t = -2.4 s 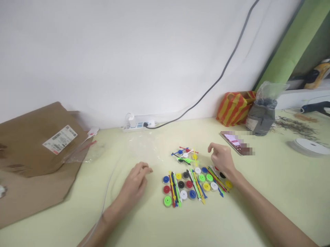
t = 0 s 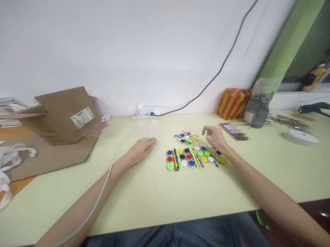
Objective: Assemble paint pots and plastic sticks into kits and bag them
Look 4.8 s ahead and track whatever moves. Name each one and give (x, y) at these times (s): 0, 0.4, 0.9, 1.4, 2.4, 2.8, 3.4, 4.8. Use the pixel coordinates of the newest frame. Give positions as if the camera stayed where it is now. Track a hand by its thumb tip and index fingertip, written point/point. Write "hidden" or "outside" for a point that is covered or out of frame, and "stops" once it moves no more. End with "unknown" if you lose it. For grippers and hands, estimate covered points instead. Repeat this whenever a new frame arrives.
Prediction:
clear plastic bag: (150, 129) (150, 130) (151, 131) (156, 135) (170, 140) (174, 152) (176, 155) (158, 135)
left hand: (154, 147)/(158, 140) (154, 147)/(158, 140) (149, 139)/(156, 137) (149, 137)/(155, 138) (155, 144)/(162, 130) (160, 145)/(168, 144) (162, 153)/(177, 140) (154, 145)/(153, 125)
right hand: (210, 138)/(204, 137) (210, 138)/(204, 137) (209, 139)/(202, 137) (204, 138)/(197, 137) (190, 136)/(190, 139) (173, 157)/(166, 151) (170, 165)/(159, 162) (200, 135)/(192, 129)

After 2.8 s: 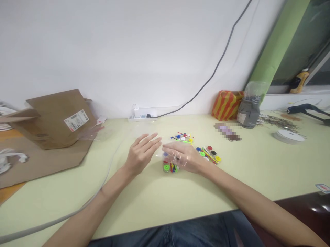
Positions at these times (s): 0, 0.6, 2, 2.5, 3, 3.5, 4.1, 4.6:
clear plastic bag: (170, 154) (172, 156) (155, 137) (154, 137) (155, 137) (155, 139) (161, 142) (152, 133)
yellow pot with stick: (191, 140) (191, 140) (191, 140) (190, 139) (191, 139) (183, 135) (169, 139) (151, 139)
left hand: (156, 147)/(165, 146) (158, 155)/(173, 142) (150, 147)/(150, 128) (150, 147)/(150, 128) (150, 147)/(149, 127) (152, 147)/(151, 130) (155, 151)/(158, 132) (155, 143)/(151, 129)
right hand: (170, 158)/(162, 153) (167, 167)/(156, 164) (196, 137)/(188, 131) (196, 137)/(191, 136) (196, 133)/(194, 136) (193, 130)/(190, 131) (183, 135)/(179, 136) (186, 135)/(178, 126)

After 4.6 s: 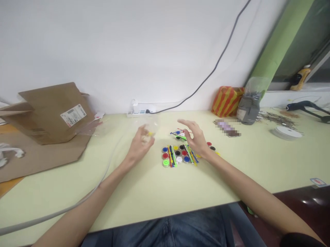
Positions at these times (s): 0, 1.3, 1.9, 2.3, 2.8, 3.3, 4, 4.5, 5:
clear plastic bag: (151, 129) (161, 139) (148, 128) (153, 134) (155, 136) (151, 131) (157, 137) (157, 136) (163, 141)
green pot with stick: (183, 138) (171, 135) (147, 136) (147, 143) (148, 143) (150, 142) (148, 144) (148, 143) (155, 147)
black pot with stick: (178, 137) (178, 137) (178, 137) (178, 137) (174, 131) (149, 138) (150, 140) (150, 140) (158, 144)
red pot with stick: (184, 131) (184, 131) (184, 131) (184, 131) (184, 131) (184, 131) (184, 131) (188, 123) (163, 140)
left hand: (155, 139)/(150, 125) (155, 148)/(158, 129) (153, 139)/(148, 127) (150, 144)/(151, 128) (150, 145)/(152, 127) (155, 142)/(150, 126) (151, 145)/(152, 127) (152, 145)/(152, 126) (160, 149)/(160, 129)
right hand: (185, 131)/(178, 122) (179, 135)/(179, 136) (186, 132)/(184, 132) (184, 139)/(185, 141) (184, 132)/(184, 136) (184, 133)/(176, 127) (193, 132)/(193, 132) (197, 124)/(197, 126) (179, 139)/(177, 143)

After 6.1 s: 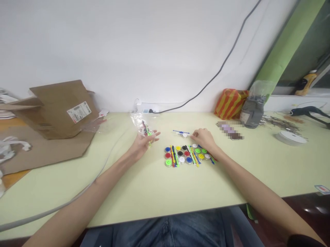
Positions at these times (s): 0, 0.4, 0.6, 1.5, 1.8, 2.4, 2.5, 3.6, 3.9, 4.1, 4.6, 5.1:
clear plastic bag: (142, 123) (149, 128) (152, 129) (163, 138) (164, 139) (164, 139) (164, 139) (153, 135) (162, 150) (162, 149) (174, 142) (167, 129)
yellow pot with stick: hidden hidden hidden hidden hidden hidden hidden (153, 148) (160, 161) (157, 159) hidden hidden
green pot with stick: (149, 133) (152, 136) (150, 139) (160, 142) hidden hidden hidden (158, 142) (162, 156) (160, 155) (170, 148) (166, 132)
black pot with stick: (145, 128) (152, 132) (153, 134) (160, 140) (161, 141) hidden hidden (158, 135) (167, 149) (165, 149) (173, 142) (168, 124)
red pot with stick: (151, 134) (147, 133) (149, 134) hidden hidden (155, 138) (155, 138) (155, 132) (161, 135) (165, 138) (177, 144) (172, 129)
white pot with stick: (185, 135) (184, 134) (182, 131) (156, 142) (157, 141) (157, 140) (157, 140) (152, 142) hidden hidden hidden hidden
blue pot with stick: (181, 132) (181, 132) (181, 132) (181, 132) (181, 132) (180, 133) (179, 133) (148, 138) (158, 147) (159, 144) (161, 135) (163, 127)
left hand: (157, 137)/(151, 127) (156, 140)/(149, 124) (157, 141)/(151, 124) (163, 146)/(161, 127) (163, 146)/(162, 128) (157, 146)/(162, 129) (156, 146)/(161, 129) (159, 135)/(157, 126) (166, 151)/(173, 138) (166, 148)/(174, 139) (173, 155)/(175, 137) (171, 140)/(168, 127)
right hand: (192, 137)/(194, 138) (191, 132)/(191, 135) (191, 129)/(190, 134) (180, 141)/(170, 136) (185, 135)/(177, 131) (188, 136)/(188, 138) (188, 134)/(188, 137) (178, 139)/(179, 121) (174, 141)/(171, 140) (174, 143)/(171, 141) (181, 133)/(182, 138) (174, 134)/(176, 137)

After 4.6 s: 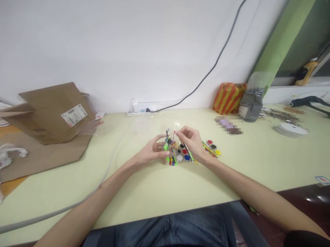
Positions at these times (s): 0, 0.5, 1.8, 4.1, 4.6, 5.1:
clear plastic bag: (171, 141) (163, 128) (156, 131) (147, 128) (148, 129) (157, 119)
green pot with stick: (167, 147) (162, 131) (155, 135) (147, 132) (148, 132) (157, 123)
black pot with stick: (169, 141) (164, 123) (155, 127) (146, 125) (147, 125) (156, 115)
red pot with stick: (173, 143) (168, 128) (160, 129) (150, 127) (151, 128) (162, 118)
blue pot with stick: (158, 134) (159, 126) hidden (143, 129) (144, 130) (151, 131)
left hand: (170, 154)/(171, 135) (167, 139)/(165, 126) (160, 142)/(158, 129) (154, 135)/(147, 130) (155, 135)/(148, 130) (164, 128)/(159, 121)
right hand: (177, 131)/(178, 136) (170, 133)/(173, 136) (166, 141)/(167, 140) unknown

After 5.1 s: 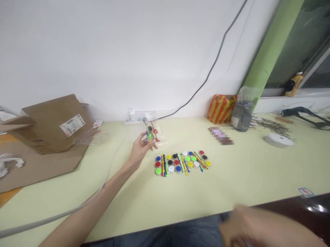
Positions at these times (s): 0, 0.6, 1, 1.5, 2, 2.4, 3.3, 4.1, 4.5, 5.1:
clear plastic bag: (151, 132) (160, 143) (160, 146) (162, 147) (163, 156) (166, 159) (168, 163) (169, 165) (168, 164) (174, 139)
yellow pot with stick: hidden hidden hidden hidden hidden hidden (168, 176) (175, 173) (169, 178) (178, 148)
green pot with stick: (151, 136) (159, 147) (158, 149) (159, 152) (160, 156) (163, 160) hidden hidden (165, 172) (176, 141)
black pot with stick: (150, 128) (160, 139) (158, 141) (159, 143) hidden hidden hidden (168, 157) (171, 147) (174, 136)
red pot with stick: (155, 131) (164, 139) (165, 143) (166, 143) (167, 147) (172, 152) (171, 160) (174, 157) hidden hidden
blue pot with stick: (145, 143) (155, 146) hidden hidden hidden hidden hidden (162, 159) (159, 164) (171, 140)
left hand: (156, 142)/(153, 134) (165, 154)/(158, 135) (164, 153)/(162, 141) (163, 151)/(162, 140) (158, 146)/(164, 145) (160, 147)/(164, 155) (159, 146)/(163, 150) (158, 149)/(158, 149) (159, 148)/(149, 154) (152, 145)/(146, 149)
right hand: (217, 236)/(219, 240) (169, 149)/(169, 138) (167, 149)/(168, 145) (173, 146)/(171, 148) (171, 147)/(170, 150) (176, 144)/(171, 143) (174, 146)/(175, 143) (177, 145)/(179, 145) (176, 144)/(179, 150) (178, 129)/(177, 132)

